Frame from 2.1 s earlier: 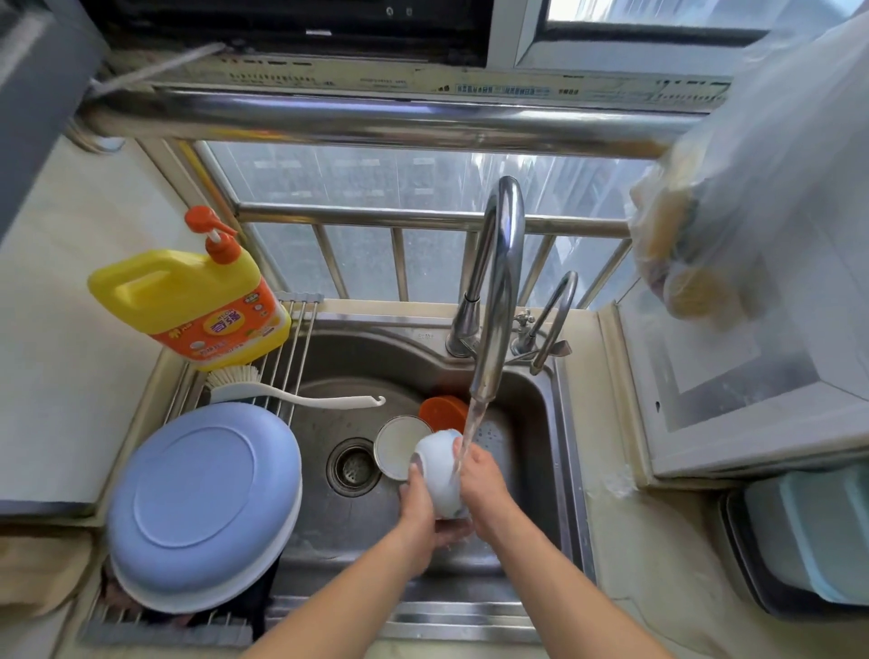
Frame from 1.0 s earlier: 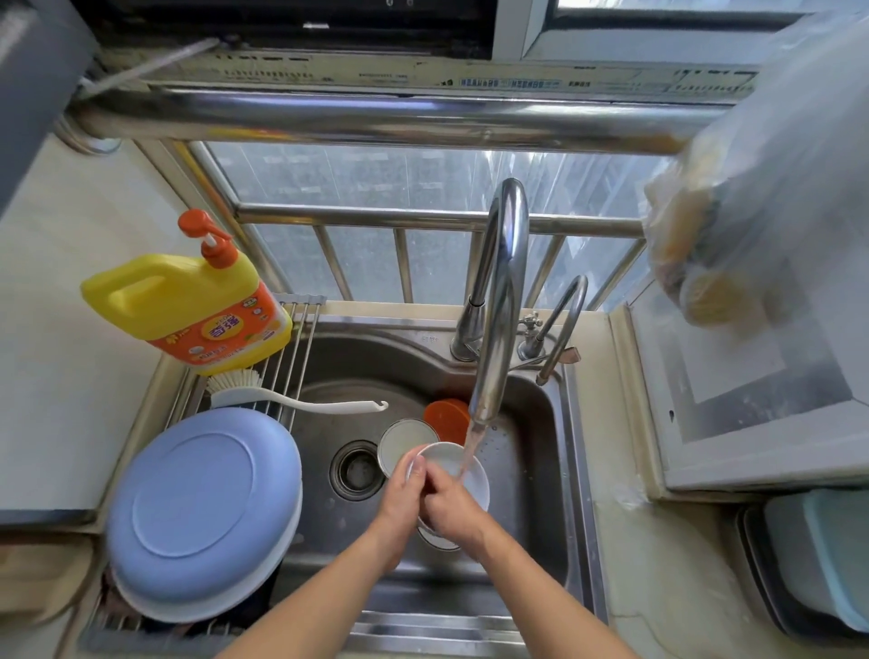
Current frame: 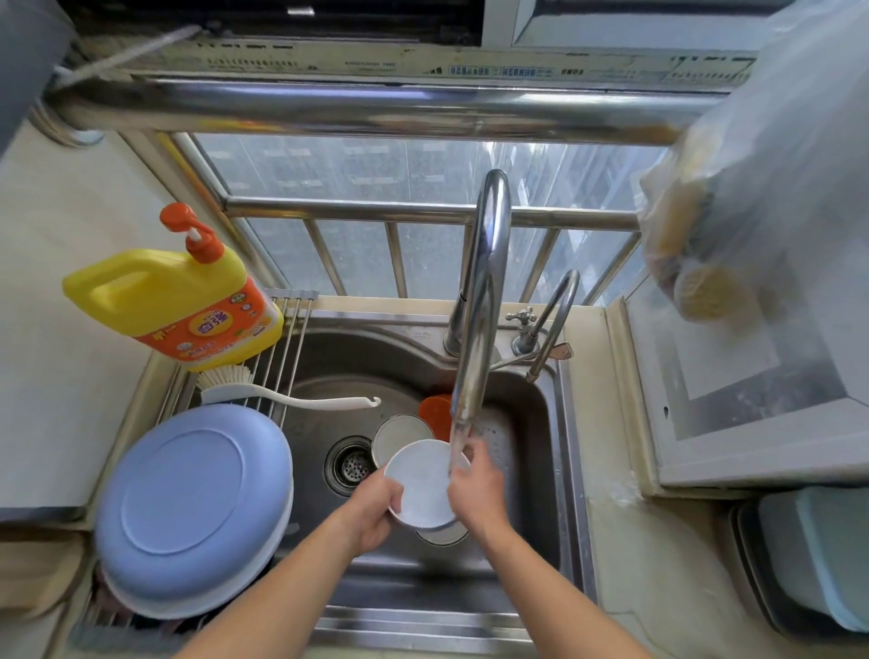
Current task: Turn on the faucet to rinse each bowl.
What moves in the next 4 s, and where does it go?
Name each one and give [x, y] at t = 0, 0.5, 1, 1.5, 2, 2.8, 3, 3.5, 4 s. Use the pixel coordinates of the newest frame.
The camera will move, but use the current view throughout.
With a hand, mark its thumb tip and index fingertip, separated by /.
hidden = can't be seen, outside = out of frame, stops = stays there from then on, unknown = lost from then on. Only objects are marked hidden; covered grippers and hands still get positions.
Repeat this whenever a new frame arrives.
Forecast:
white bowl with blue pattern: [425, 484] [436, 469] [416, 476] [415, 539] [415, 548] [222, 468] [202, 466] [169, 485] [172, 486]
small white dark-rimmed bowl: [444, 534] [444, 534] [444, 534] [444, 534] [444, 534] [444, 534] [444, 534] [444, 534] [436, 510]
left hand: [403, 508]/[423, 467] [429, 447]/[437, 468] [426, 471]/[434, 469] [392, 522]/[404, 520] [364, 569]/[383, 558] [159, 473]/[159, 457] [126, 475]/[143, 465] [156, 489]/[163, 450] [414, 531]/[410, 530]
right hand: [456, 467]/[457, 447] [442, 482]/[443, 446] [429, 480]/[421, 445] [435, 523]/[436, 546] [442, 530]/[432, 557] [173, 492]/[227, 438] [154, 483]/[210, 432] [237, 473]/[234, 469] [457, 516]/[457, 501]

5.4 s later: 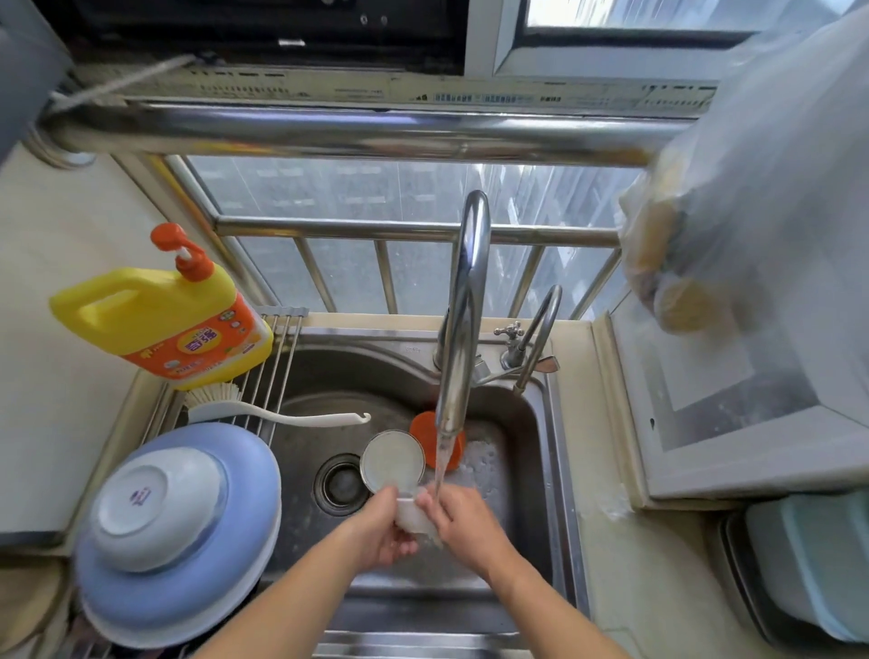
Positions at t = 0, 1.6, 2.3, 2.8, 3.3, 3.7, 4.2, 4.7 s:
small white dark-rimmed bowl: [415, 515] [418, 570] [157, 478] [164, 484] [156, 505] stops
small cream-white dark-rimmed bowl: [392, 462] [392, 462] [392, 462] [392, 462] [392, 462] [391, 464] [417, 521] [407, 501]
left hand: [397, 492]/[421, 524] [401, 528]/[391, 537] [105, 478]/[110, 460] [116, 478]/[126, 462] [318, 510]/[334, 507] [394, 478]/[383, 481] [406, 527]/[408, 502] [395, 507]/[410, 497]
right hand: [418, 497]/[426, 515] [436, 535]/[434, 542] [115, 489]/[156, 467] [133, 486]/[172, 470] [365, 519]/[352, 527] [448, 502]/[438, 506] [431, 511]/[422, 510] [405, 515]/[398, 526]

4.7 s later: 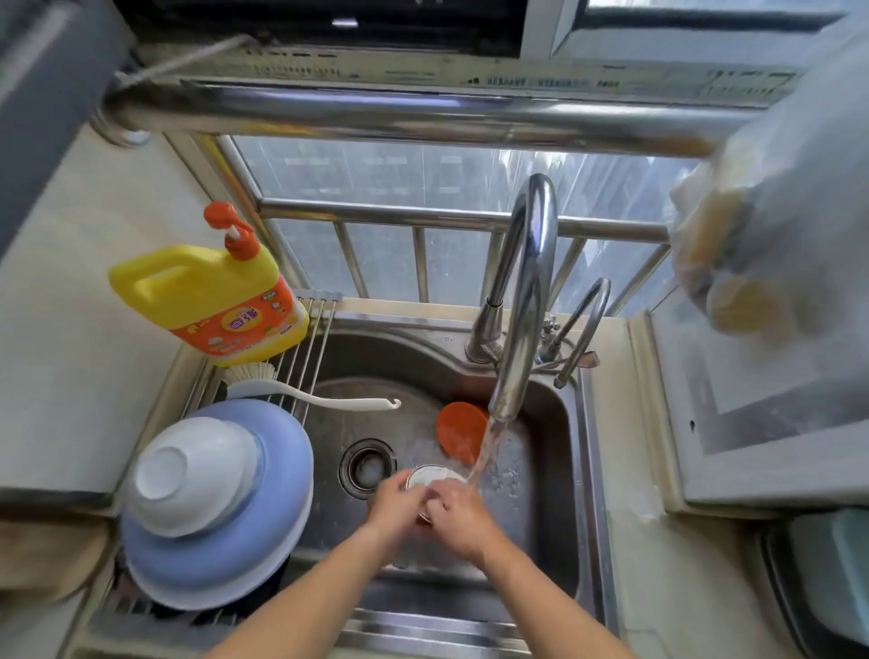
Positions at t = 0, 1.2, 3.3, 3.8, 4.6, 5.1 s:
small cream-white dark-rimmed bowl: [433, 488] [449, 568] [193, 477] stops
orange bowl: [463, 431] [463, 431] [461, 432] [432, 487] [448, 479] [435, 492]
left hand: [421, 493]/[436, 485] [459, 544]/[455, 548] [415, 503]/[427, 493] [426, 488]/[419, 477] [444, 458]/[460, 456] [416, 452]/[443, 479]
right hand: [432, 502]/[424, 511] [446, 530]/[460, 538] [483, 438]/[484, 436] [463, 481]/[452, 487] [438, 457]/[447, 472] [427, 463]/[435, 495]

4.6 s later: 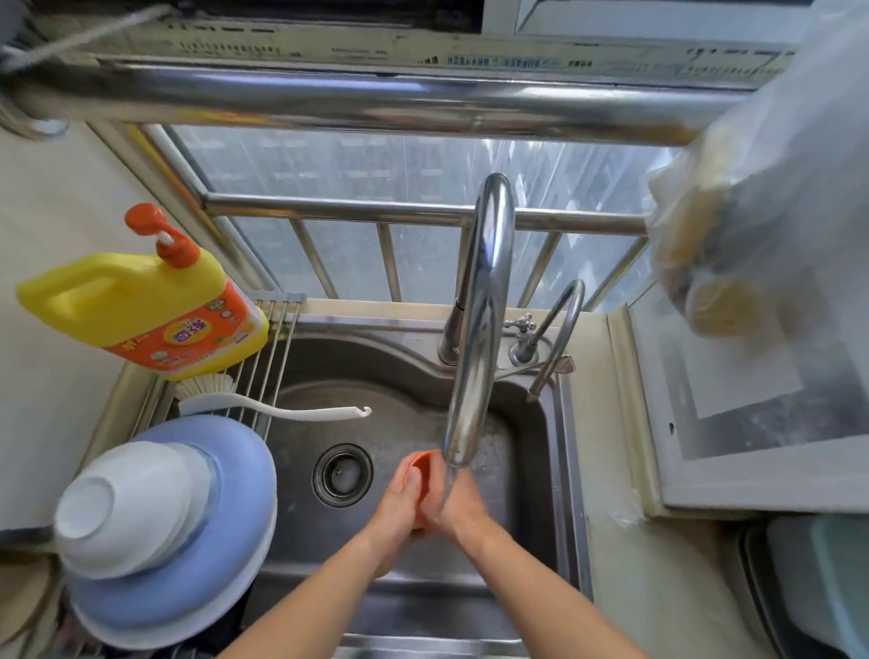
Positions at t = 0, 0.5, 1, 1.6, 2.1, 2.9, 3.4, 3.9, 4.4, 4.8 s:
orange bowl: [424, 486] [412, 500] [441, 529] [419, 566] [312, 541] [104, 506] [98, 520] [98, 520] [98, 520] [110, 519]
chrome faucet handle: [559, 365] [559, 365] [559, 365] [559, 365] [559, 365] [559, 365] [549, 359] [531, 333] [525, 346] [525, 346]
left hand: [419, 466]/[435, 464] [391, 459]/[420, 485] [462, 533]/[453, 487] [407, 533]/[414, 556] [273, 532]/[269, 525] [60, 517]/[58, 470] [347, 512]/[372, 511] [368, 468]/[390, 473] [280, 474]/[306, 464] [87, 477]/[90, 453]
right hand: [410, 468]/[422, 480] [399, 476]/[409, 506] [451, 489]/[437, 502] [429, 526]/[419, 542] [313, 509]/[327, 515] [181, 498]/[199, 512] [515, 389]/[495, 373] [491, 383]/[496, 360] [347, 493]/[347, 495] [83, 492]/[138, 478]

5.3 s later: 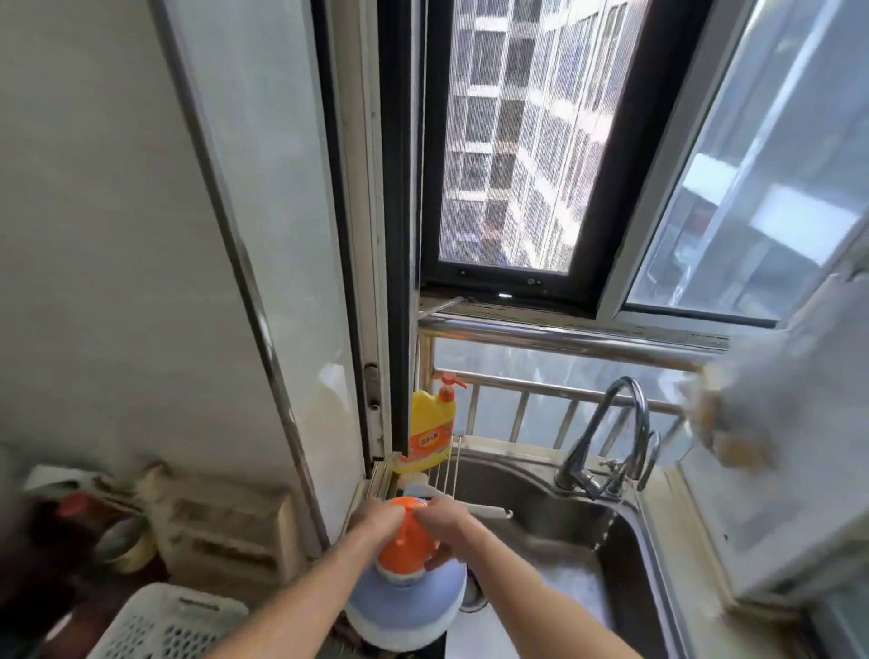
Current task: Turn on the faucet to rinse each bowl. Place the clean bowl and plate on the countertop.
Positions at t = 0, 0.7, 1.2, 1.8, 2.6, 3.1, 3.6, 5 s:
white bowl with blue pattern: [403, 575] [403, 575] [403, 575] [403, 575] [403, 575] [403, 575] [403, 575] [410, 525]
small white dark-rimmed bowl: hidden hidden hidden [504, 492] outside outside outside outside
orange bowl: [406, 535] [413, 529] [416, 520] [492, 517] hidden hidden outside outside
left hand: [404, 511]/[386, 514] [426, 509]/[400, 516] [430, 497]/[408, 509] [494, 541]/[489, 491] outside/[716, 647] outside [586, 596]/[598, 584] [413, 506]/[399, 508]
right hand: [410, 512]/[418, 520] [425, 504]/[427, 524] [432, 492]/[427, 506] [503, 494]/[487, 510] outside outside [684, 618]/[675, 615] [436, 500]/[430, 520]

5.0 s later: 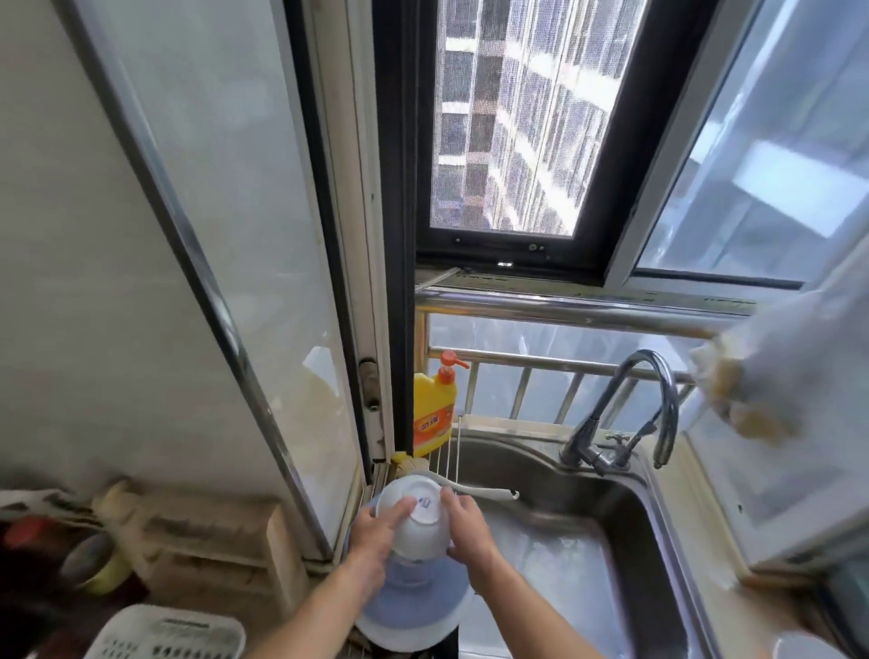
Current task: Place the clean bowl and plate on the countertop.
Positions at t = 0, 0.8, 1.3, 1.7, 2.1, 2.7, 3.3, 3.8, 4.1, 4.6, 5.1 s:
white bowl with blue pattern: [414, 516] [558, 537] outside outside outside outside outside hidden hidden hidden hidden
small white dark-rimmed bowl: [807, 647] [807, 647] outside outside outside outside outside outside outside hidden hidden
blue plate: [414, 594] [414, 594] [414, 594] [414, 594] [414, 594] [414, 594] [414, 594] [414, 594] [414, 594] [411, 553] [425, 554]
left hand: [418, 501]/[402, 502] [550, 522]/[543, 516] outside/[821, 647] outside outside/[793, 644] outside outside [756, 647]/[753, 638] [541, 574]/[544, 560] [370, 556]/[341, 570] [384, 526]/[352, 566]
right hand: [441, 491]/[435, 510] [588, 557]/[576, 526] outside outside outside outside outside outside [615, 594]/[601, 597] [449, 529]/[458, 552] [467, 537]/[474, 558]

